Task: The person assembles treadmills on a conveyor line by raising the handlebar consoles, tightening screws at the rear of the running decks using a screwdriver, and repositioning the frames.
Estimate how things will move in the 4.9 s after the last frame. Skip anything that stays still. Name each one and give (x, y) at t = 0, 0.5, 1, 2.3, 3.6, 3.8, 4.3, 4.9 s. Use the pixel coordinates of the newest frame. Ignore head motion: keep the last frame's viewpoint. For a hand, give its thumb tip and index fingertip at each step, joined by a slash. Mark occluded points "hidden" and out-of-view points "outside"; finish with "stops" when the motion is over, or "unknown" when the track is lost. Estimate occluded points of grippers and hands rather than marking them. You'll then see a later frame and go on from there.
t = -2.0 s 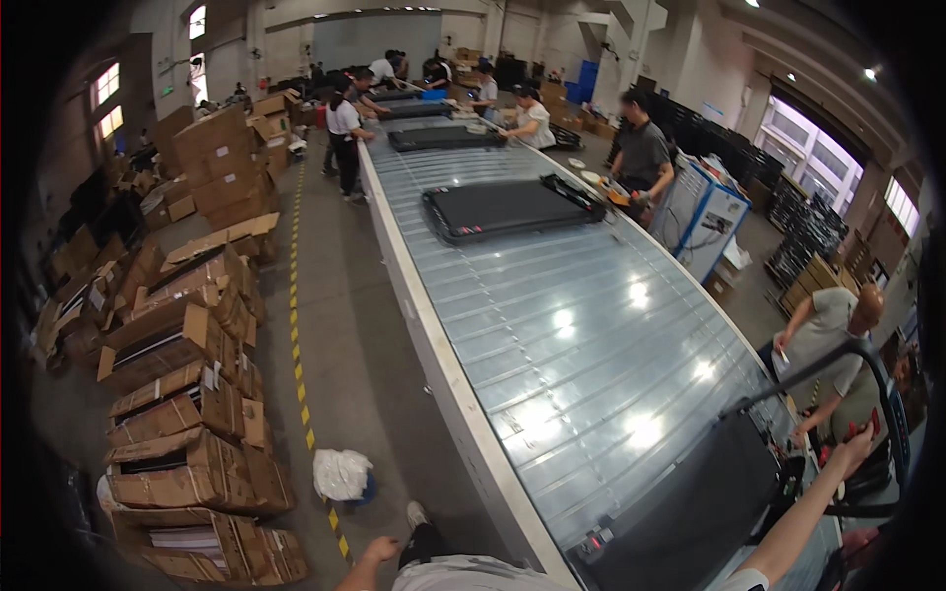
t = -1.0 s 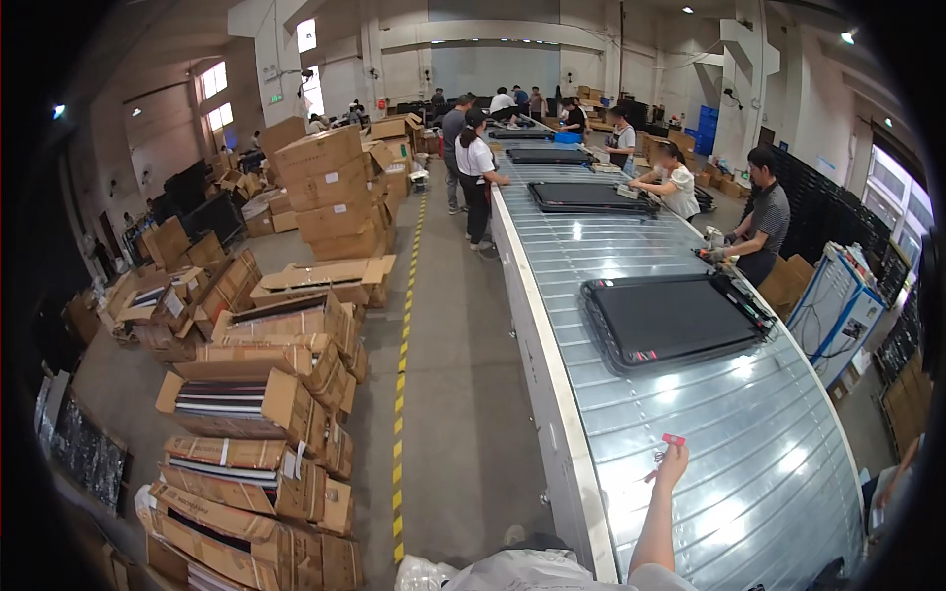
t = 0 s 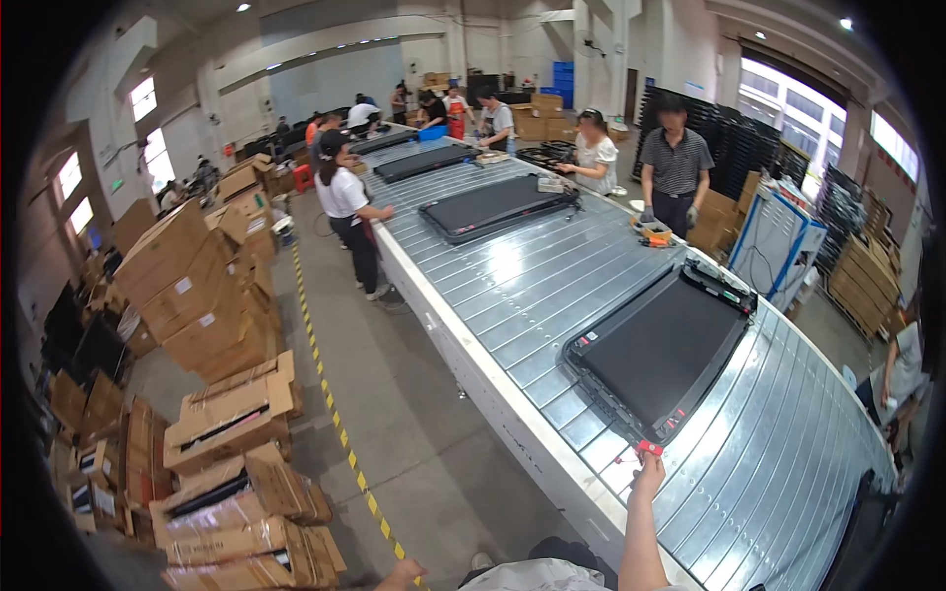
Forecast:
red safety key with cord: (647, 449) (660, 422) (647, 422) (589, 373) (590, 406) (595, 417) (594, 444) (597, 439)
left hand: (430, 572)/(421, 578) (497, 462)/(492, 465) (547, 371)/(538, 375) (561, 359)/(571, 356) (551, 358)/(561, 355) (511, 382)/(513, 384) (437, 467)/(435, 466) (511, 429)/(513, 430)
right hand: (649, 453)/(643, 453) (659, 425)/(654, 426) (657, 416)/(650, 418) (631, 380)/(624, 383) (602, 401)/(600, 402) (604, 413)/(601, 414) (607, 438)/(604, 436) (610, 434)/(606, 431)

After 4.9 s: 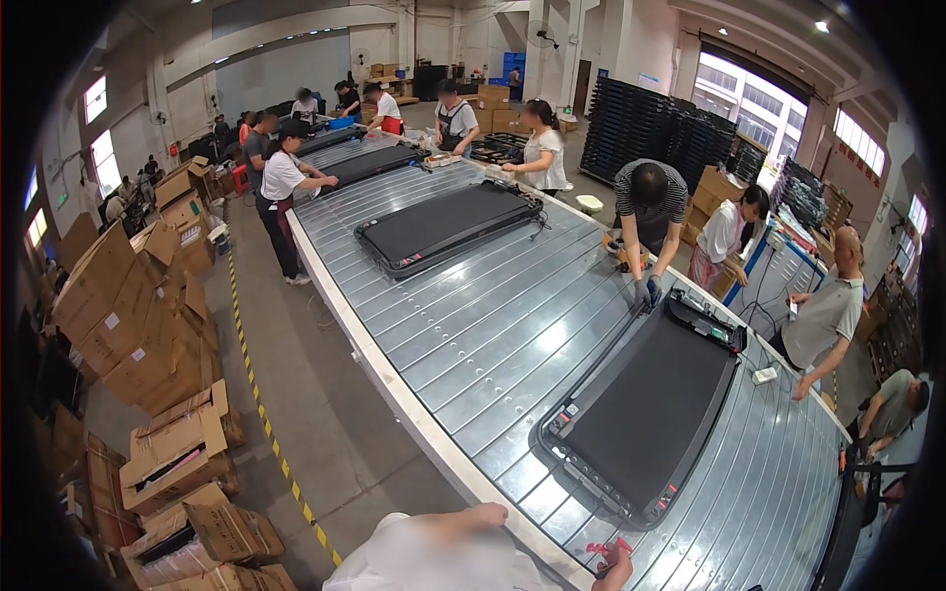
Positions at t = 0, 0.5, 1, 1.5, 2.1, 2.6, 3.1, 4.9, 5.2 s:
red safety key with cord: (610, 550) (597, 532) (581, 520) (706, 576) (719, 571) (718, 557) (735, 577) (729, 577) (729, 584)
yellow and black screwdriver: hidden hidden hidden hidden (711, 583) (713, 570) outside outside outside
left hand: (502, 520)/(503, 518) (432, 522)/(434, 520) (440, 508)/(441, 505) (613, 558)/(597, 557) (659, 507)/(667, 502) (665, 502)/(676, 493) (632, 557)/(641, 545) (615, 570)/(610, 568) (634, 546)/(636, 542)
right hand: (625, 546)/(618, 539) (611, 527)/(604, 523) (596, 515)/(592, 510) (717, 573)/(711, 569) (726, 572)/(722, 568) (727, 560)/(721, 557) (740, 580)/(733, 577) stops

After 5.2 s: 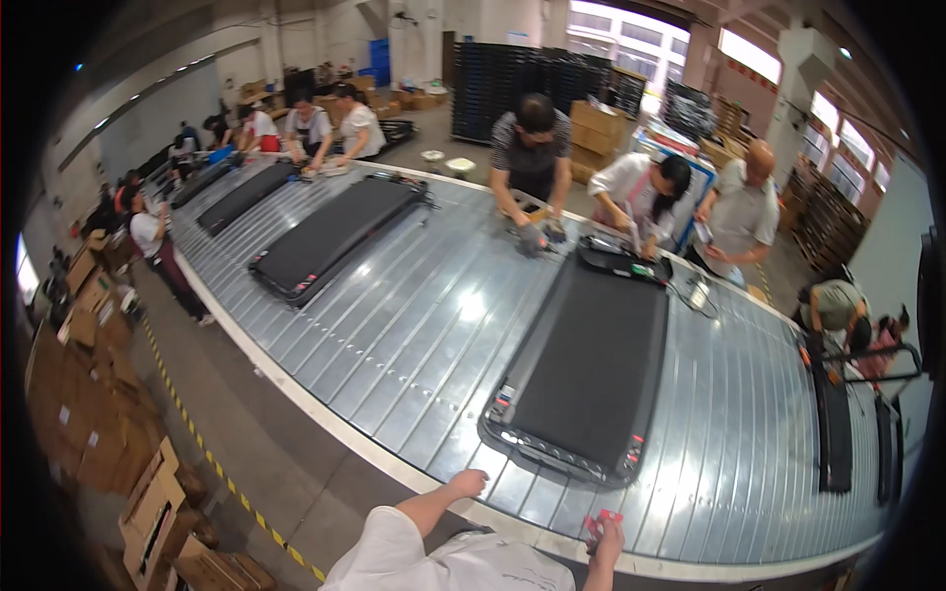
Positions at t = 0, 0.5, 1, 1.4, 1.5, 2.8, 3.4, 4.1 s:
red safety key with cord: (605, 520) (583, 518) (585, 501) (578, 508) (570, 507) (643, 309) (674, 291) (681, 299)
yellow and black screwdriver: (593, 541) (578, 532) (583, 515) (570, 523) (564, 524) (639, 339) (674, 301) (682, 309)
black treadmill handlebar with console: (554, 462) (554, 464) (548, 459) (549, 459) (547, 456) (686, 226) (714, 251) (726, 261)
left hand: (481, 485)/(487, 481) (510, 448)/(515, 447) (507, 430)/(515, 425) (506, 427)/(510, 425) (503, 426)/(506, 423) (600, 176)/(604, 171) (604, 200)/(604, 195) (637, 261)/(663, 214)
right hand: (610, 519)/(604, 516) (591, 510)/(592, 506) (598, 500)/(591, 501) (587, 509)/(582, 509) (582, 511)/(577, 510) (656, 307)/(646, 298) (707, 261)/(686, 248) (714, 282)/(695, 265)

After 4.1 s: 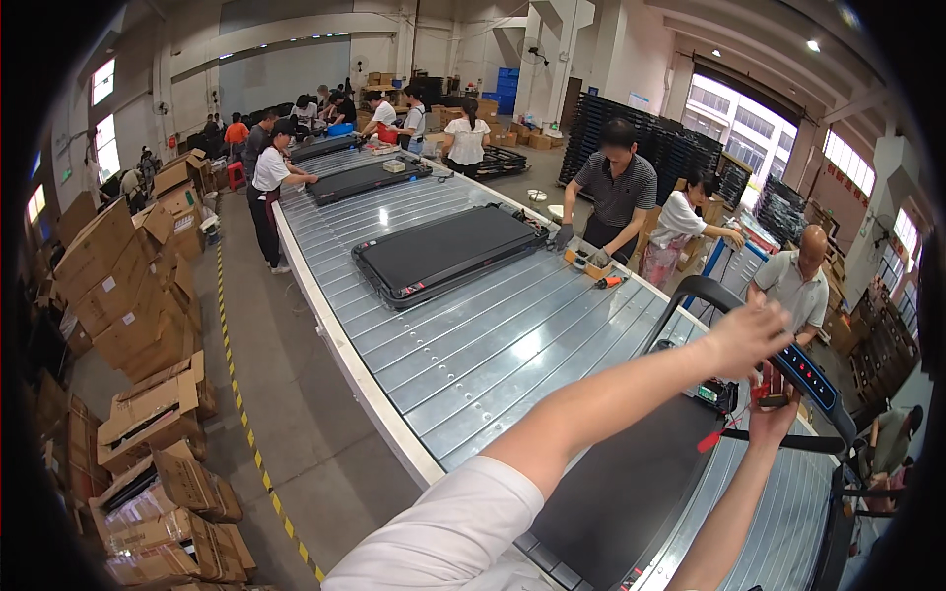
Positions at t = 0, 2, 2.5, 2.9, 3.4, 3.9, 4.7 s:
red safety key with cord: (766, 393) (791, 366) stops
yellow and black screwdriver: (772, 399) (632, 558) outside outside outside stops
left hand: (762, 353)/(789, 324) (805, 304)/(809, 300) unknown
right hand: (799, 382)/(790, 366) (622, 557)/(632, 554) outside outside stops

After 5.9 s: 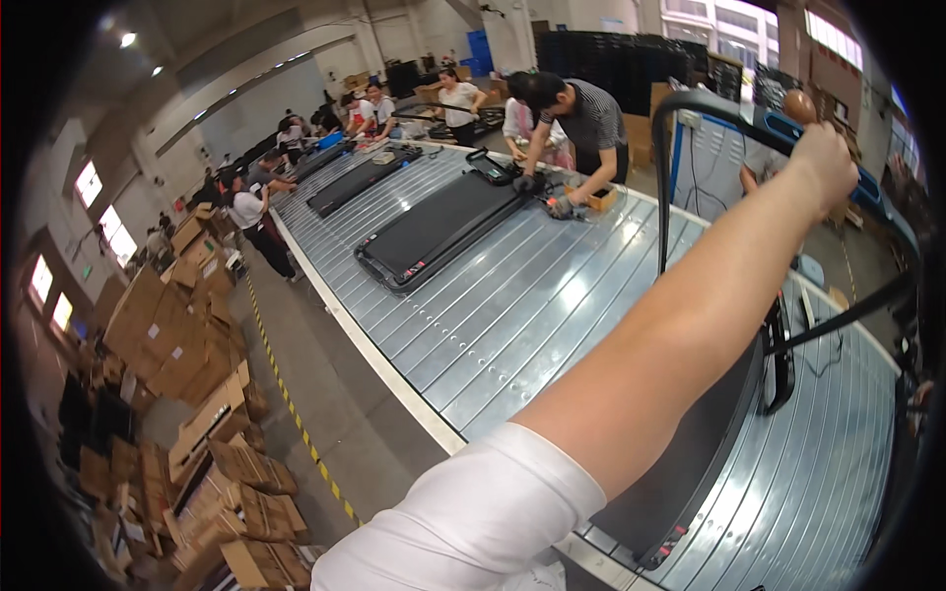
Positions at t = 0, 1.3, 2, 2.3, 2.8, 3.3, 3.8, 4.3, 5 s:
black treadmill handlebar with console: (820, 152) (787, 110) (884, 191) (902, 201) hidden hidden hidden (901, 179) hidden
left hand: (827, 186)/(833, 167) (805, 124)/(797, 112) (899, 219)/(891, 201) (916, 230)/(908, 212) unknown
right hand: (632, 568)/(647, 568) (645, 523)/(662, 524) (695, 590)/(711, 590) outside outside outside outside outside outside

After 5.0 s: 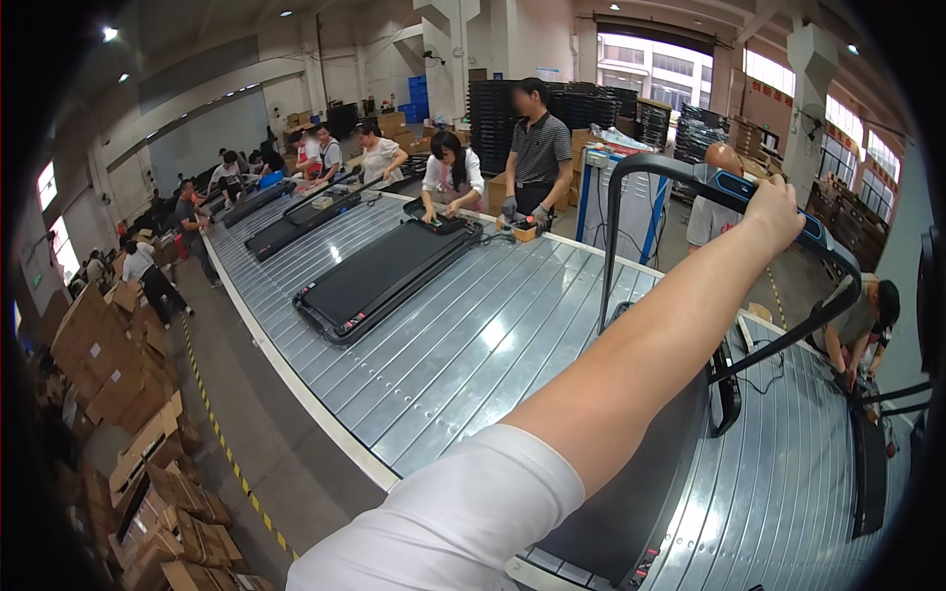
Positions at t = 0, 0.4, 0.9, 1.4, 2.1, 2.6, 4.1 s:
black treadmill handlebar with console: (772, 207) (780, 216) (793, 217) (807, 223) (823, 228) (830, 240) hidden
left hand: (790, 226)/(788, 221) (803, 238)/(802, 232) (822, 243)/(822, 235) (839, 250)/(837, 243) (862, 268)/(859, 260) (864, 279)/(863, 267) (607, 573)/(603, 580)

